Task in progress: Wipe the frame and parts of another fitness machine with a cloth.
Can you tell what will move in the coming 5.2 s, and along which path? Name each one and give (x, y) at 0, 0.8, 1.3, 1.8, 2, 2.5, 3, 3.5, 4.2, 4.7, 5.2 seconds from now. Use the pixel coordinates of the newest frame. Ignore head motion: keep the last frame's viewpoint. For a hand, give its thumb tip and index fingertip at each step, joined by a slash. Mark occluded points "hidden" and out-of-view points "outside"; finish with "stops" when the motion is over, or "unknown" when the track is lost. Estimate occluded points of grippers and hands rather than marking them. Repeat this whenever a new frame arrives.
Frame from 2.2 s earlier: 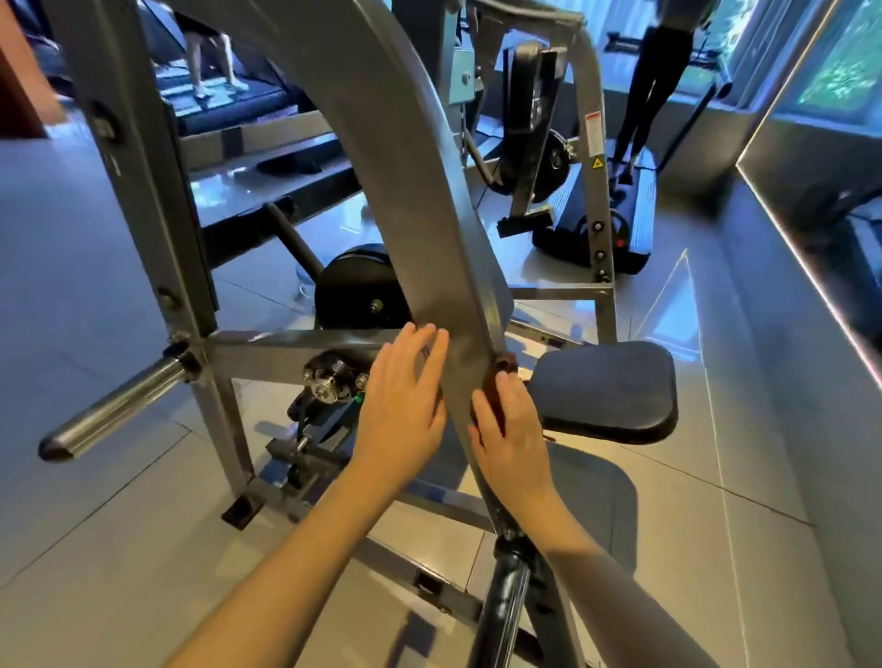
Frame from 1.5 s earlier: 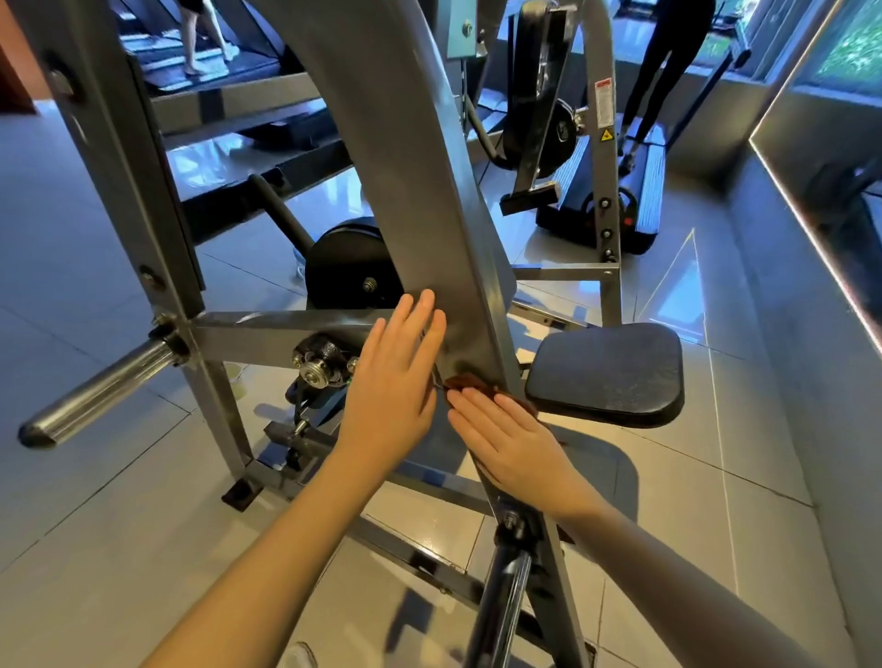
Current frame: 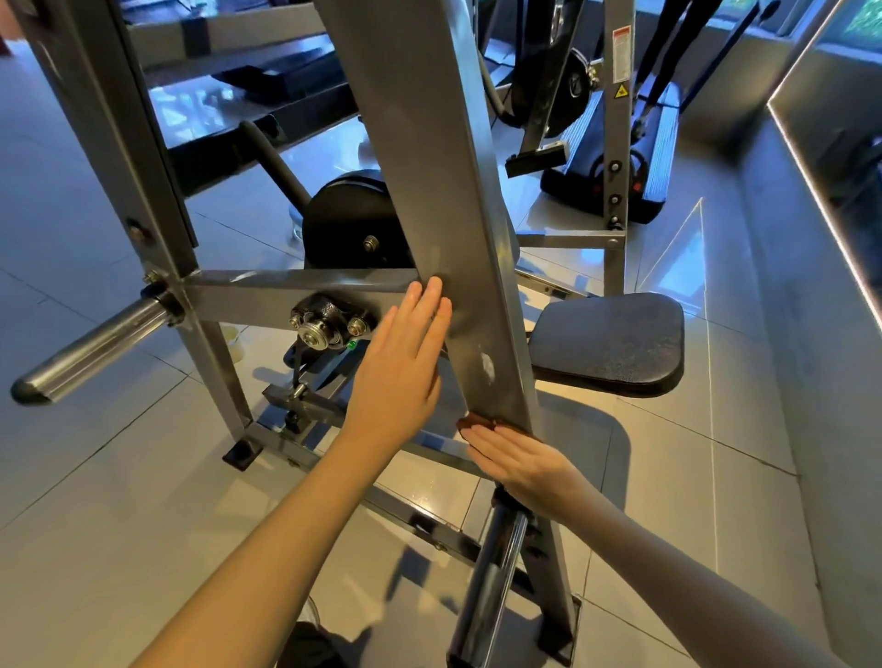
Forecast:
dark brown cloth: (477, 423) (472, 361) (490, 325) (494, 360) (491, 341) (487, 314) (477, 303) (472, 293) (476, 324) (455, 265) (426, 184)
left hand: (431, 360)/(438, 294) (434, 353)/(438, 297) (433, 353)/(437, 298) (429, 352)/(436, 294) (427, 351)/(436, 292) (430, 348)/(431, 285) (431, 350)/(435, 290) (419, 302)/(423, 238) (408, 288)/(421, 237) (393, 213)/(392, 133) (346, 100)/(349, 11)
right hand: (509, 458)/(475, 437) (479, 395)/(453, 373) (463, 363)/(460, 326) (456, 367)/(473, 347) (454, 356)/(462, 330) (456, 309)/(513, 282) (449, 286)/(514, 264) (443, 278)/(509, 254) (443, 328)/(503, 286) (419, 262)/(483, 224) (392, 172)/(471, 123)

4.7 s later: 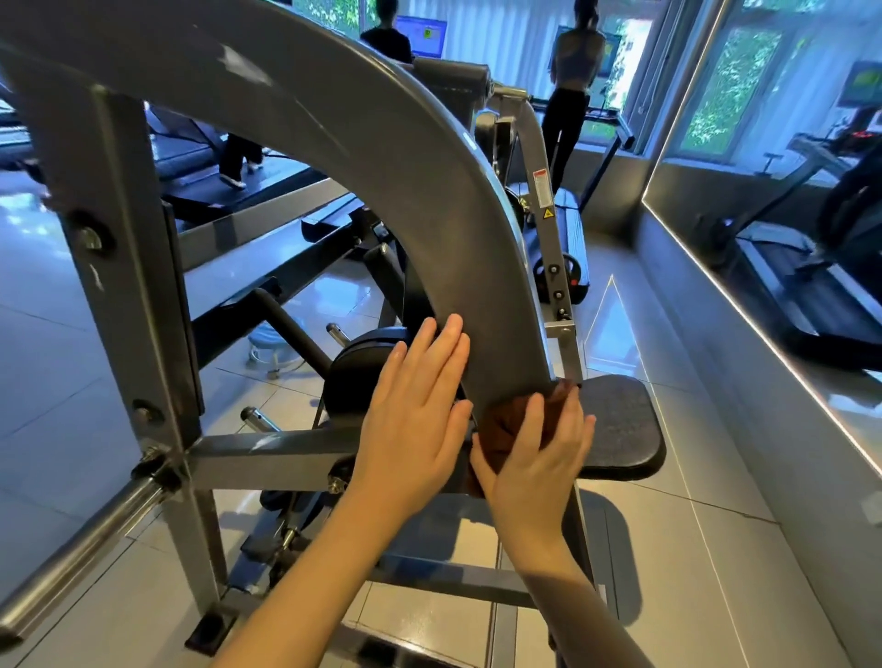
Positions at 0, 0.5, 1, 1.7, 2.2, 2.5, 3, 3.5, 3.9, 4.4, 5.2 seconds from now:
dark brown cloth: (514, 424) (498, 369) (475, 303) (463, 284) (450, 254) (411, 181) (330, 103) (283, 92) (231, 60) (255, 90) (256, 91)
left hand: (464, 392)/(457, 327) (428, 314)/(424, 248) (418, 303)/(427, 246) (361, 244)/(376, 179) (350, 236)/(368, 174) (314, 214)/(320, 148) (227, 155)/(215, 74) (161, 56)/outside outside outside (152, 15)/outside
right hand: (474, 421)/(538, 388) (462, 360)/(532, 320) (440, 298)/(516, 251) (433, 282)/(503, 220) (411, 263)/(472, 199) (370, 195)/(426, 114) (288, 136)/(328, 36) (230, 82)/(302, 16) (184, 1)/outside (226, 59)/(284, 28) (253, 47)/outside

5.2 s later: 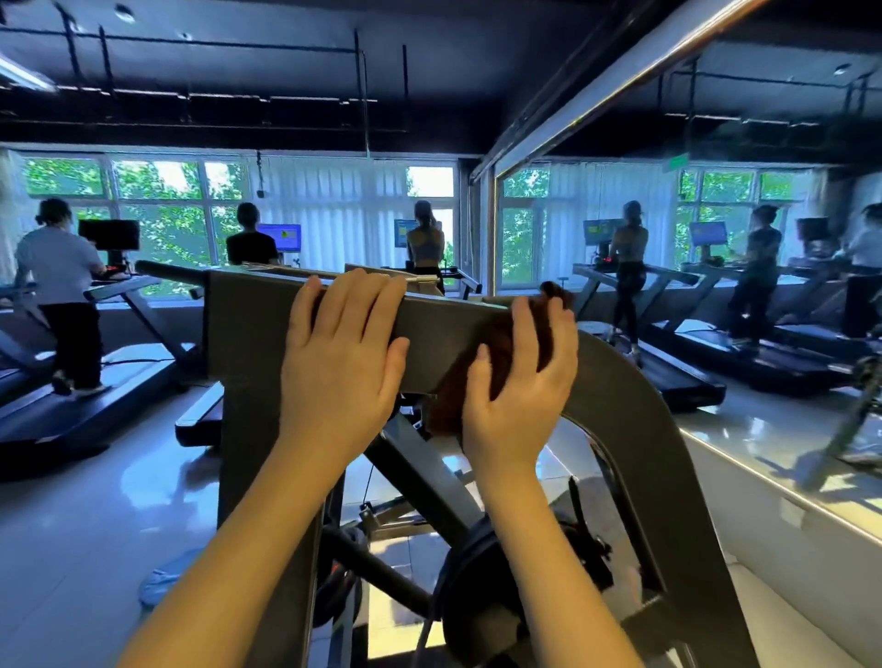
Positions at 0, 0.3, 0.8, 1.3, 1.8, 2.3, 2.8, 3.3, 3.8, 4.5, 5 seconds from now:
dark brown cloth: (489, 365) (525, 372) (457, 354) (444, 353) (405, 353) (394, 353) (293, 338) (265, 353) (316, 314) (323, 409) (308, 463)
left hand: (394, 329)/(386, 273) (397, 329)/(387, 275) (393, 329)/(384, 271) (372, 327)/(378, 269) (314, 333)/(307, 267) (283, 359)/(263, 288) (249, 396)/(230, 326) (254, 373)/(226, 295) (318, 324)/(275, 258) (310, 429)/(294, 378) (316, 483)/(286, 433)
right hand: (488, 338)/(519, 295) (520, 355)/(555, 318) (436, 347)/(464, 293) (427, 350)/(450, 297) (386, 343)/(406, 289) (379, 332)/(400, 275) (263, 312)/(297, 244) (250, 313)/(249, 244) (370, 267)/(397, 310) (376, 307)/(368, 263) (404, 366)/(380, 315)

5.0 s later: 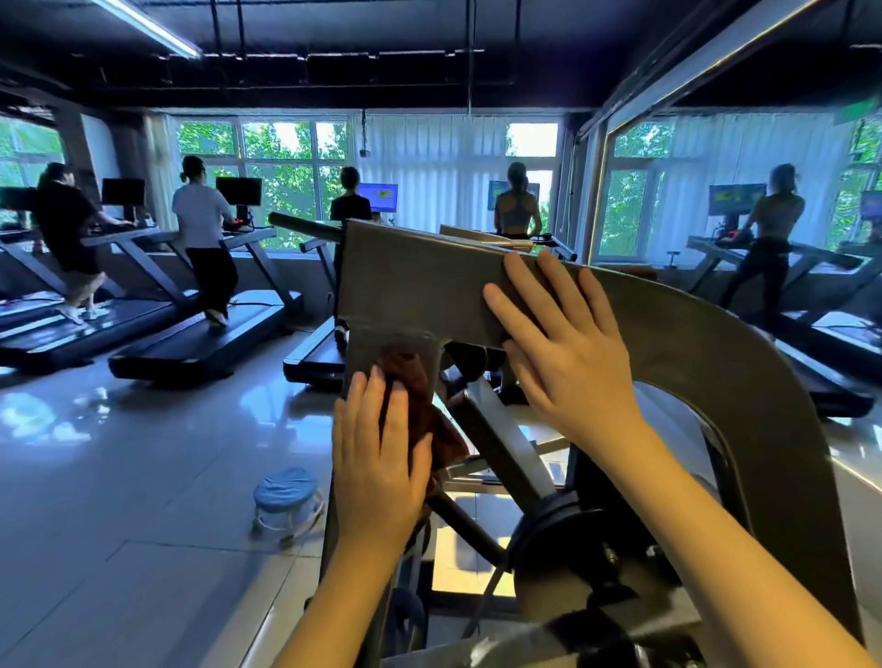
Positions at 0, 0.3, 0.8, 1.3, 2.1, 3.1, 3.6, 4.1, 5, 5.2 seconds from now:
dark brown cloth: (413, 406) (397, 393) (370, 446) (359, 498) (352, 517) (362, 544) (356, 508) (346, 476) (358, 503) (357, 544)
left hand: (419, 425)/(397, 377) (398, 417)/(378, 366) (371, 448)/(339, 399) (356, 498)/(337, 445) (365, 518)/(323, 482) (370, 535)/(310, 500) (343, 487)/(318, 453) (336, 455)/(317, 425) (383, 506)/(315, 469) (385, 546)/(319, 504)
right hand: (513, 326)/(494, 273) (512, 330)/(498, 277) (505, 341)/(497, 283) (432, 371)/(426, 318) (442, 374)/(430, 316) (424, 400)/(409, 346) (425, 439)/(402, 385) (423, 440)/(400, 388) (414, 462)/(392, 405) (414, 470)/(394, 413)

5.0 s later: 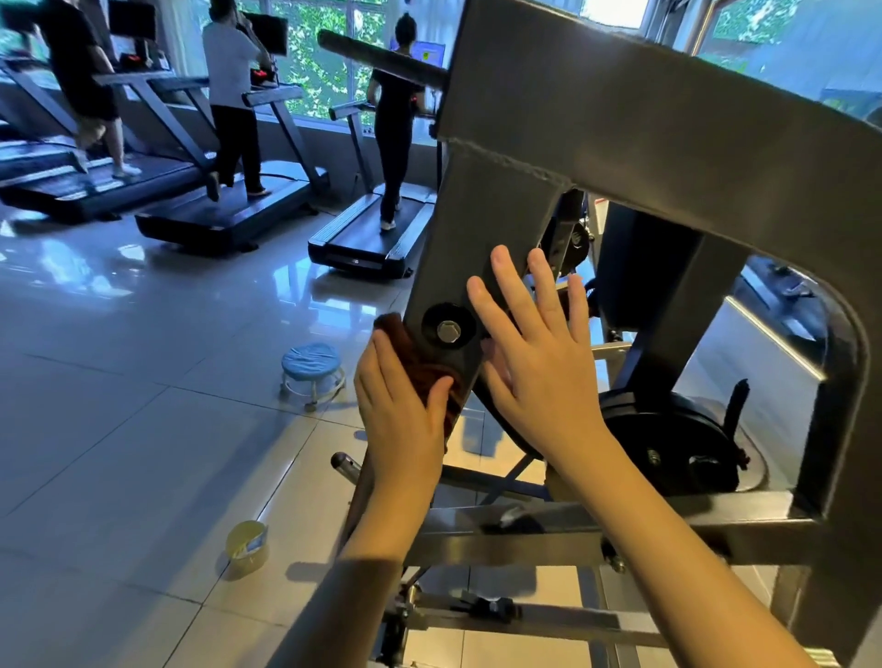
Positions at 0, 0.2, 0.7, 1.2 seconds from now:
dark brown cloth: (418, 369) (411, 408) (390, 432) (381, 469)
left hand: (442, 377)/(376, 330) (438, 414)/(376, 366) (396, 419)/(366, 382) (393, 451)/(362, 406)
right hand: (490, 334)/(478, 266) (491, 341)/(479, 275) (481, 381)/(479, 320) (468, 419)/(461, 362)

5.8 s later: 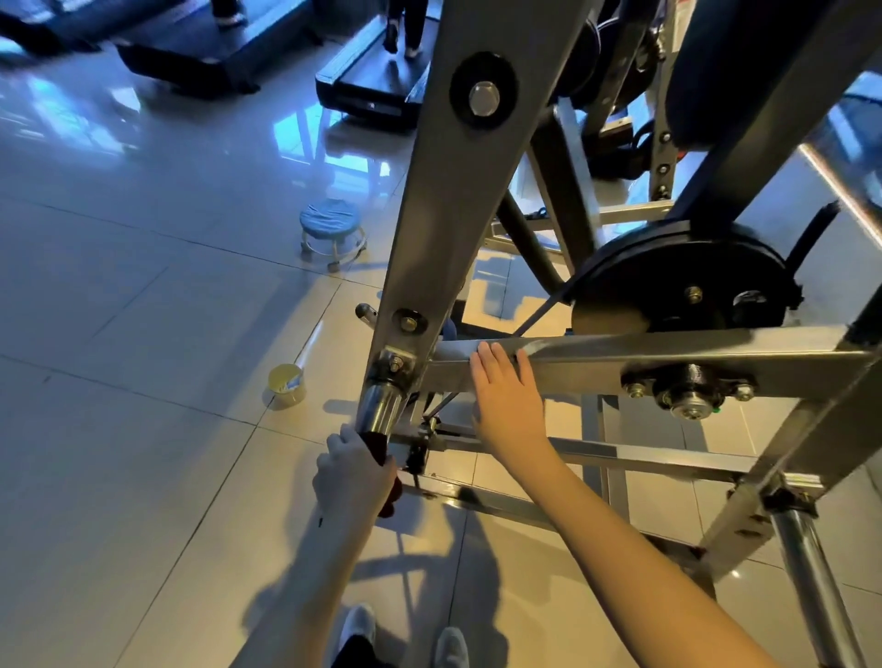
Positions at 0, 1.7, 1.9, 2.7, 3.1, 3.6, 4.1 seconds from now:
dark brown cloth: (380, 466) hidden hidden (394, 396) (392, 414) (374, 469) (440, 406)

